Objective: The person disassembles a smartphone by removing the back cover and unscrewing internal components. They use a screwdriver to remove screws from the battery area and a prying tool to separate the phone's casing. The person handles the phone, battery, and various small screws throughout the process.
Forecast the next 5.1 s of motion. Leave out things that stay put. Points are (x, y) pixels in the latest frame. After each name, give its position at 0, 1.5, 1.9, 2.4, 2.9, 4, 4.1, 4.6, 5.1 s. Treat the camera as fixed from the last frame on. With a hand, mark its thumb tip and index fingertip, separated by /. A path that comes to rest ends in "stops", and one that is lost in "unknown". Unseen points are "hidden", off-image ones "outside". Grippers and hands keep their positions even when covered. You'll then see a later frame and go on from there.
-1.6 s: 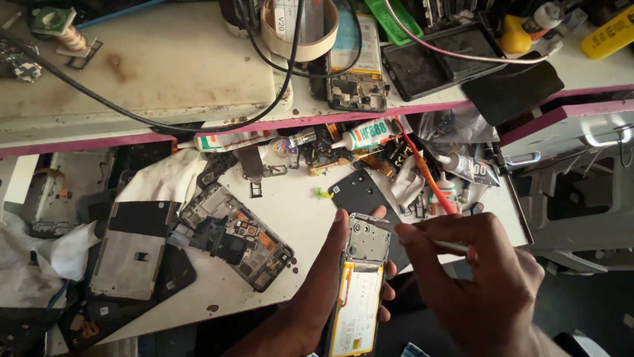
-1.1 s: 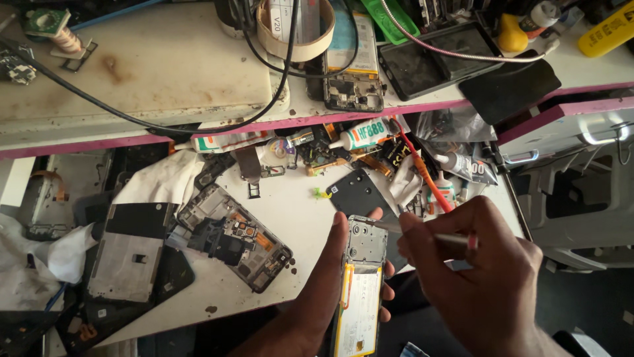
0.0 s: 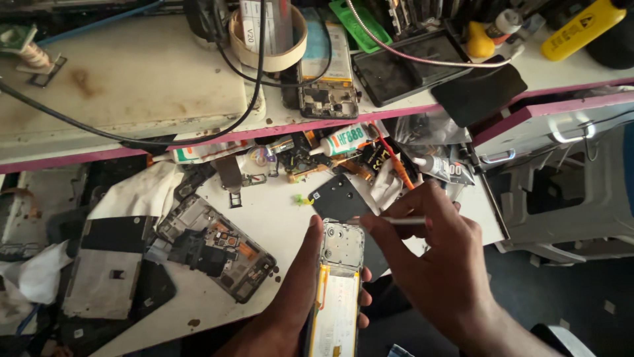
opened smartphone with yellow-edged battery: (336, 297) (334, 300) (334, 300) (334, 298) (330, 285) (337, 284) (339, 284) (341, 286) (345, 286)
thin silver screwdriver with red cap: (396, 221) (392, 219) (393, 217) (405, 214) (406, 206) (383, 242) stops
left hand: (311, 220)/(360, 247) (320, 223)/(348, 250) (319, 223)/(352, 253) (318, 223)/(355, 261) (292, 206)/(357, 224) (306, 207)/(368, 235) (308, 207)/(369, 237) (309, 209)/(371, 239) (306, 211)/(365, 243)
right hand: (367, 225)/(393, 216) (388, 230)/(391, 210) (389, 228)/(393, 208) (412, 209)/(415, 198) (386, 207)/(391, 197) (398, 237)/(404, 225) (395, 239)/(401, 227) (389, 237)/(398, 228) (372, 244)/(389, 234)

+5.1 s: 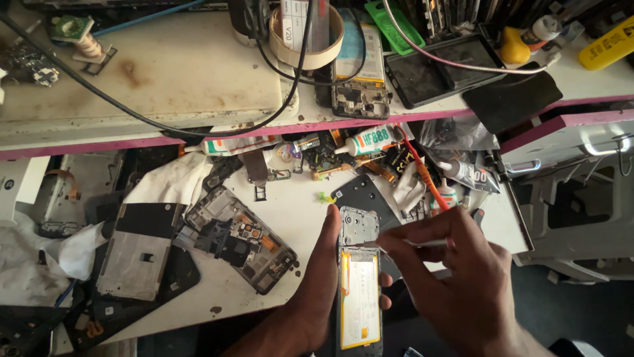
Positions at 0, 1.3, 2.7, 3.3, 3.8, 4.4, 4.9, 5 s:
opened smartphone with yellow-edged battery: (361, 285) (356, 284) (361, 280) (364, 288) (362, 287) (358, 287) (351, 276) (348, 269)
thin silver screwdriver with red cap: (401, 245) (408, 236) (417, 236) (420, 237) (420, 234) (416, 232) (423, 225) (431, 220)
left hand: (326, 208)/(382, 243) (328, 200)/(391, 242) (347, 195)/(391, 234) (352, 201)/(394, 247) (352, 203)/(395, 246) (346, 204)/(390, 244) (327, 194)/(378, 231) (316, 190)/(371, 223)
right hand: (392, 244)/(411, 235) (405, 239)/(427, 225) (419, 246)/(437, 235) (419, 246)/(438, 232) (417, 246)/(433, 218) (416, 247)/(428, 217) (424, 228)/(439, 208) (430, 223)/(446, 204)

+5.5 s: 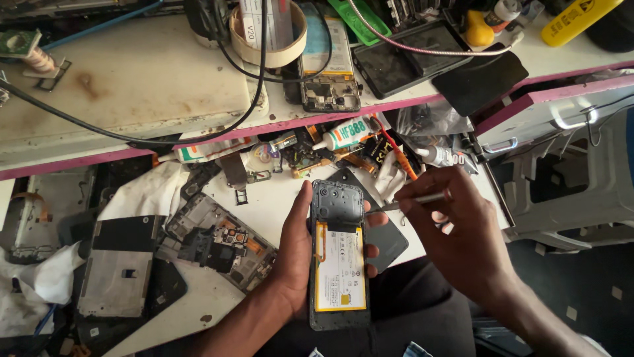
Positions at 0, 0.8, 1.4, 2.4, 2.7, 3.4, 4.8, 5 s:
opened smartphone with yellow-edged battery: (339, 256) (317, 240) (328, 251) (324, 253) (324, 250) (319, 243) stops
thin silver screwdriver with red cap: (408, 203) (431, 197) (449, 195) (428, 203) (429, 232) (395, 245) stops
left hand: (299, 184)/(366, 208) (295, 168)/(350, 202) (292, 168)/(367, 196) (283, 173)/(355, 198) (281, 173)/(354, 196) (267, 169)/(350, 183) (262, 167)/(348, 181) (259, 166)/(347, 179)
right hand: (405, 206)/(419, 191) (421, 198)/(435, 184) (442, 180)/(461, 190) (438, 180)/(437, 180) (417, 232)/(440, 231) (394, 250)/(391, 230) (389, 246)/(387, 226) (391, 245)/(387, 224)

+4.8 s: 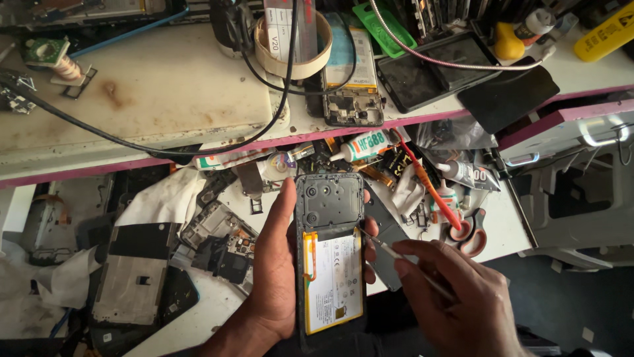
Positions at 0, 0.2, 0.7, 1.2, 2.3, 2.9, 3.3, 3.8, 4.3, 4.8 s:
opened smartphone with yellow-edged battery: (332, 262) (331, 260) (325, 254) (318, 251) (274, 246) (277, 253) (289, 258) (291, 260) stops
thin silver screwdriver with red cap: (409, 267) (409, 267) (415, 263) (423, 215) (296, 220) (308, 232) stops
small flat metal prying blade: (443, 233) (443, 233) (443, 233) (443, 233) (443, 233) (443, 233) (443, 233) (443, 233) (440, 238) (436, 252)
left hand: (279, 182)/(365, 199) (276, 181)/(364, 197) (271, 179)/(357, 192) (265, 177)/(339, 188) (221, 177)/(263, 196) (229, 180)/(275, 204) (243, 181)/(289, 205) (245, 184)/(293, 205) stops
right hand: (404, 266)/(403, 245) (406, 265)/(403, 243) (422, 258)/(422, 245) (427, 239)/(425, 212) (309, 239)/(313, 228) (467, 204)/(458, 195) (448, 245)/(447, 237) (448, 244)/(447, 239) (443, 257)/(441, 245) (441, 264)/(441, 245)

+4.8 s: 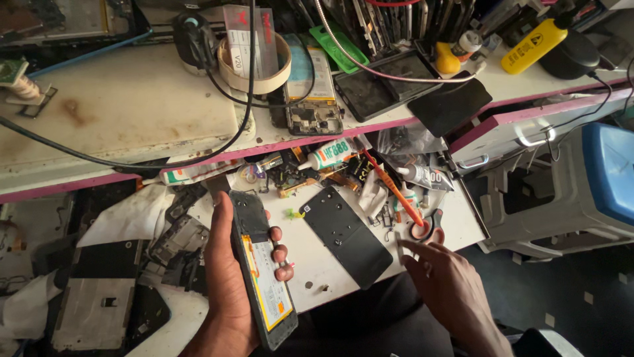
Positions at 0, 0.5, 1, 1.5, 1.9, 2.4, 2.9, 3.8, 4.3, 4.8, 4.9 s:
opened smartphone with yellow-edged battery: (263, 270) (265, 273) (278, 280) (317, 298) (330, 304) (323, 297) (319, 291) (315, 309) (311, 295) (313, 305) (310, 297)
small flat metal prying blade: (400, 248) (396, 249) (395, 270) (374, 268) (365, 265) (365, 272) (371, 278) (369, 286) (370, 294) (370, 286) (363, 283)
left hand: (213, 198)/(263, 216) (219, 201)/(268, 219) (235, 208)/(295, 235) (320, 255)/(324, 248) (337, 271)/(338, 254) (344, 278)/(342, 259) (360, 299)/(349, 273) (356, 312)/(343, 289) (351, 316)/(336, 291) (356, 308)/(338, 290) (350, 307)/(333, 286)
right hand: (407, 259)/(406, 242) (398, 249)/(405, 254) (405, 273)/(396, 279) (387, 274)/(370, 261) (386, 273)/(381, 256) (375, 283)/(384, 261) (362, 286)/(379, 274) (367, 310)/(380, 298) (374, 303)/(387, 294) (370, 292)/(374, 283) (373, 289)/(378, 276)

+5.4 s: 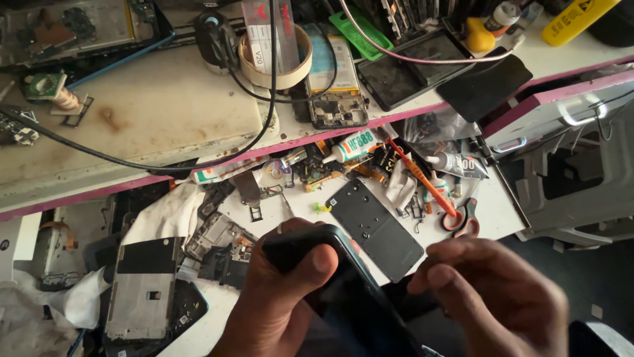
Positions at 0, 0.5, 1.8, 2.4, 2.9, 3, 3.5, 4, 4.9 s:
opened smartphone with yellow-edged battery: (349, 296) (336, 287) (339, 289) (327, 272) (323, 269) (322, 272) (323, 266) (319, 255) (380, 303)
small flat metal prying blade: (413, 278) (394, 313) (396, 306) (403, 315) (397, 308) (396, 305) hidden hidden hidden
left hand: (327, 254)/(330, 242) (321, 245)/(327, 238) (326, 255)/(323, 247) (295, 219)/(308, 206) (301, 230)/(307, 219) (303, 234)/(306, 225) (284, 214)/(299, 202) (254, 201)/(279, 182) (397, 319)/(390, 295)
right hand: (439, 279)/(438, 261) (408, 317)/(406, 311) (400, 313)/(408, 305) (419, 330)/(419, 319) (412, 328)/(408, 314) (410, 330)/(407, 317) (421, 315)/(421, 307) (390, 328)/(394, 294) (445, 294)/(439, 276)

